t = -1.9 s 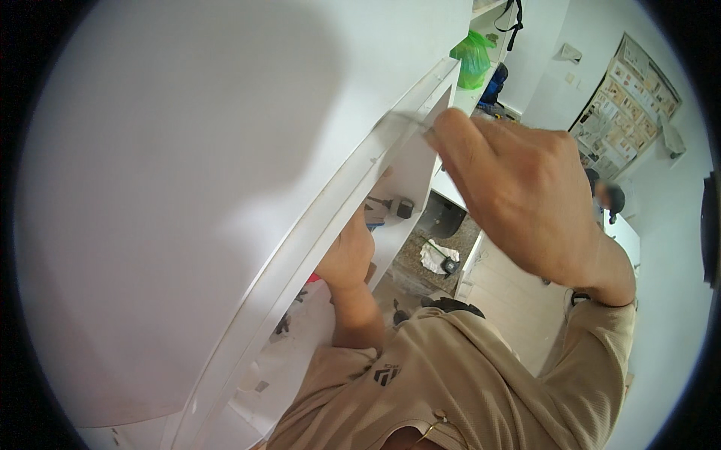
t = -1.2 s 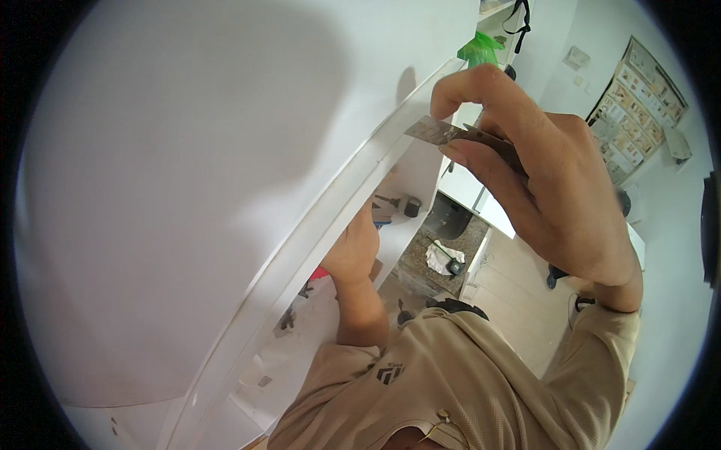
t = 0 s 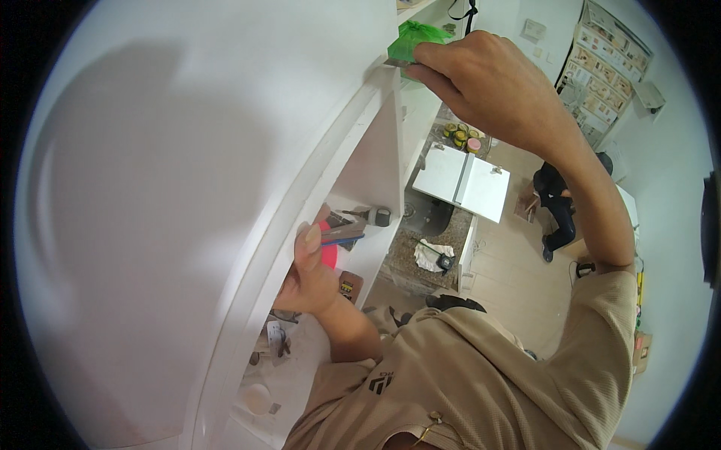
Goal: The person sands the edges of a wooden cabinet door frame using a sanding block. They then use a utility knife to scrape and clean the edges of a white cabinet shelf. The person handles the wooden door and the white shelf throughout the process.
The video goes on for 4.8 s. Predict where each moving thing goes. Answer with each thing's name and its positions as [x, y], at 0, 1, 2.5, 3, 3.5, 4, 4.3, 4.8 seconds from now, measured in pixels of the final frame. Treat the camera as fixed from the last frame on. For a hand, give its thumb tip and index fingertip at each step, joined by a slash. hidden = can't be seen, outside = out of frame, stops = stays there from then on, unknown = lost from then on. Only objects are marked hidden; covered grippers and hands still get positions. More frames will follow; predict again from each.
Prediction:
metal utility knife: [406, 66] [397, 70] [403, 71] [365, 124] [400, 73] [396, 71] [393, 69] [386, 74]
left hand: [291, 227]/[277, 216] [240, 311]/[244, 259] [242, 283]/[265, 258] [249, 281]/[264, 259] [247, 279]/[260, 258] [264, 264]/[260, 254] [251, 255]/[251, 247] [254, 274]/[243, 249]
right hand: [422, 75]/[438, 75] [428, 85]/[433, 76] [427, 79]/[432, 77] [396, 144]/[415, 135] [415, 77]/[428, 74] [409, 74]/[425, 70] [407, 72]/[407, 62] [394, 77]/[396, 69]

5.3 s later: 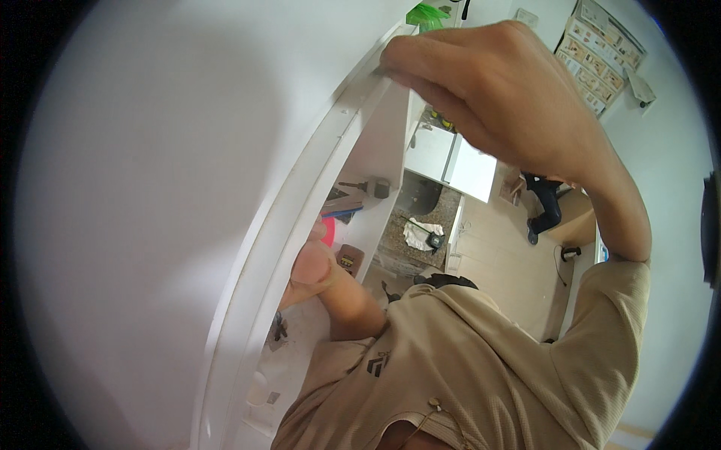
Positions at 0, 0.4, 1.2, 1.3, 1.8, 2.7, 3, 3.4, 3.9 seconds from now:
metal utility knife: [381, 71] [418, 37] [412, 36] [412, 34] [450, 18] [428, 28] [403, 41] [365, 85] [340, 135]
left hand: [264, 252]/[265, 220] [264, 228]/[254, 215] [252, 235]/[271, 225] [254, 234]/[272, 223] [255, 223]/[275, 218] [258, 233]/[284, 230] [254, 237]/[285, 249] [264, 230]/[295, 253] [268, 238]/[281, 233]
right hand: [423, 84]/[400, 66] [432, 42]/[427, 34] [430, 41]/[427, 33] [435, 47]/[427, 37] [460, 26]/[451, 19] [442, 35]/[441, 33] [432, 53]/[445, 55] [423, 117]/[414, 98] [426, 161]/[397, 129]

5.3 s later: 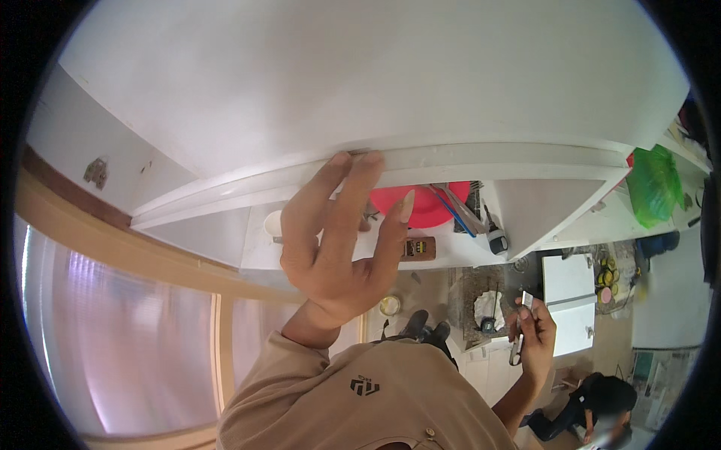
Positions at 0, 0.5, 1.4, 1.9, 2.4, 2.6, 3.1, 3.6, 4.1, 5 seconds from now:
metal utility knife: [522, 324] [502, 305] [527, 306] [554, 303] [574, 309] [567, 305] [562, 296] [579, 300] [556, 326] [546, 355]
left hand: [398, 199]/[365, 157] [445, 207]/[445, 154] [567, 184]/[583, 152] [539, 172]/[563, 148] [341, 182]/[310, 165] [353, 190]/[316, 176] [358, 193]/[324, 176] [290, 202]/[260, 184] [289, 210]/[260, 191] [236, 202]/[217, 190]
right hand: [524, 310]/[518, 305] [498, 297]/[495, 288] [520, 305]/[521, 297] [544, 298]/[552, 276] [570, 316]/[574, 296] [562, 311]/[565, 293] [556, 305]/[563, 281] [568, 311]/[581, 279] [542, 332]/[567, 295] [532, 356]/[558, 321]

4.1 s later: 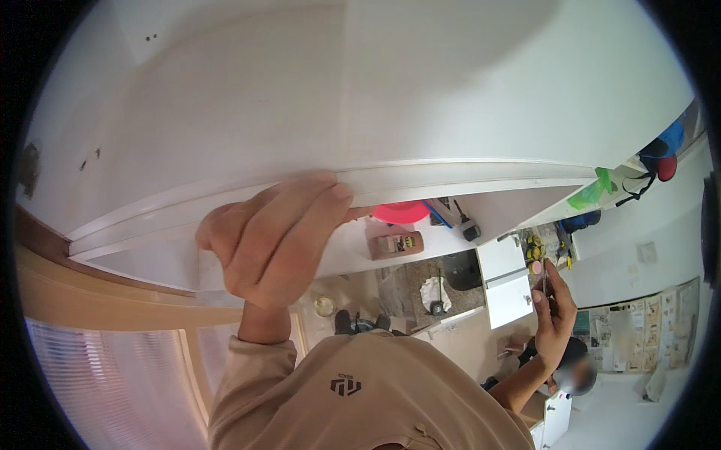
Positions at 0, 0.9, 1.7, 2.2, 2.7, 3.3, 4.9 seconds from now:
metal utility knife: [545, 287] [548, 307] [603, 251] [601, 229] [598, 231] [592, 193] [595, 182]
left hand: [359, 214]/[342, 189] [274, 205]/[243, 188] [498, 206]/[508, 172] [565, 200]/[584, 175] [552, 199]/[570, 174] [546, 188]/[558, 169] [554, 189]/[561, 172]
right hand: [535, 293]/[548, 263] [537, 311]/[550, 281] [594, 266]/[610, 237] [593, 243]/[606, 216] [588, 249]/[604, 219] [594, 221]/[600, 195] [599, 204]/[603, 191]

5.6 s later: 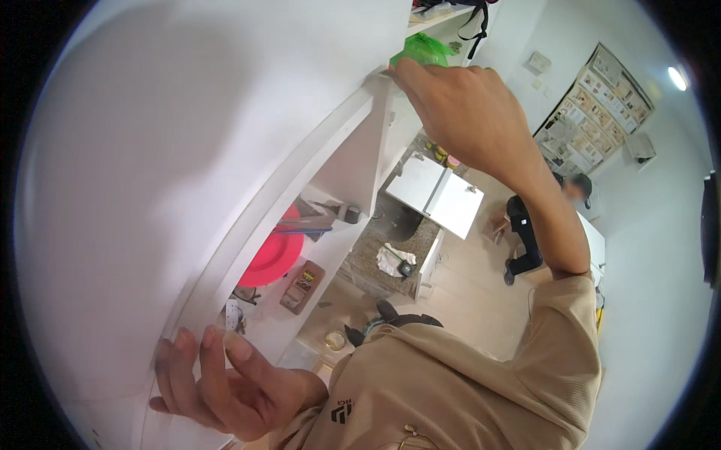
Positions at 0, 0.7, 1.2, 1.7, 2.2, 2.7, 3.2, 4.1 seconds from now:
metal utility knife: [389, 73] [371, 108] [390, 84] [394, 78] [386, 91] [370, 113] [399, 71] [396, 80]
left hand: [228, 336]/[203, 326] [224, 305]/[200, 296] [227, 300]/[207, 295] [225, 306]/[195, 298] [226, 307]/[198, 299] [224, 307]/[193, 300] [222, 307]/[192, 300] [228, 304]/[198, 300]
right hand: [427, 97]/[422, 87] [418, 129]/[410, 117] [429, 106]/[414, 86] [430, 100]/[420, 87] [422, 118]/[415, 102] [409, 139]/[401, 122] [432, 94]/[420, 76] [435, 102]/[416, 87]

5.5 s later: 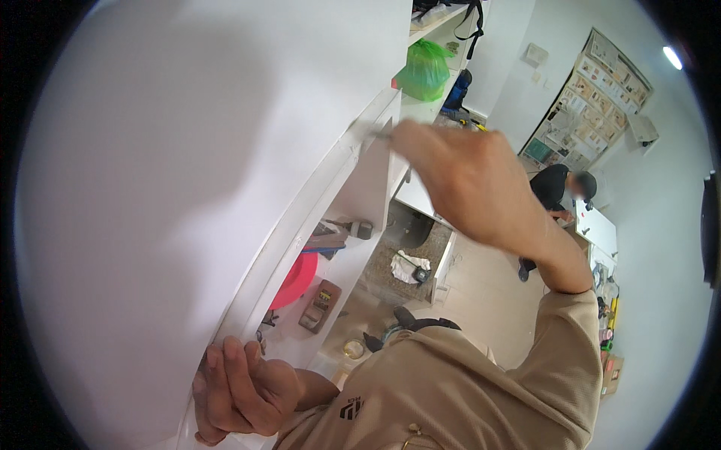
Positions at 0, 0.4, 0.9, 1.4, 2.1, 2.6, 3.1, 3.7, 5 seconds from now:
metal utility knife: [382, 135] [400, 115] [407, 91] [381, 145] [386, 133] [392, 117] [377, 144] [398, 103] [402, 96]
left hand: [245, 344]/[218, 342] [250, 341]/[222, 337] [242, 334]/[224, 334] [247, 335]/[232, 337] [245, 332]/[228, 335] [246, 333]/[231, 336] [249, 335]/[229, 336] [260, 336]/[231, 333] [258, 336]/[226, 331]
right hand: [427, 165]/[413, 142] [434, 150]/[423, 126] [437, 123]/[430, 101] [417, 164]/[408, 142] [418, 166]/[406, 144] [429, 144]/[412, 126] [427, 157]/[413, 138] [440, 127]/[425, 108] [443, 122]/[427, 105]

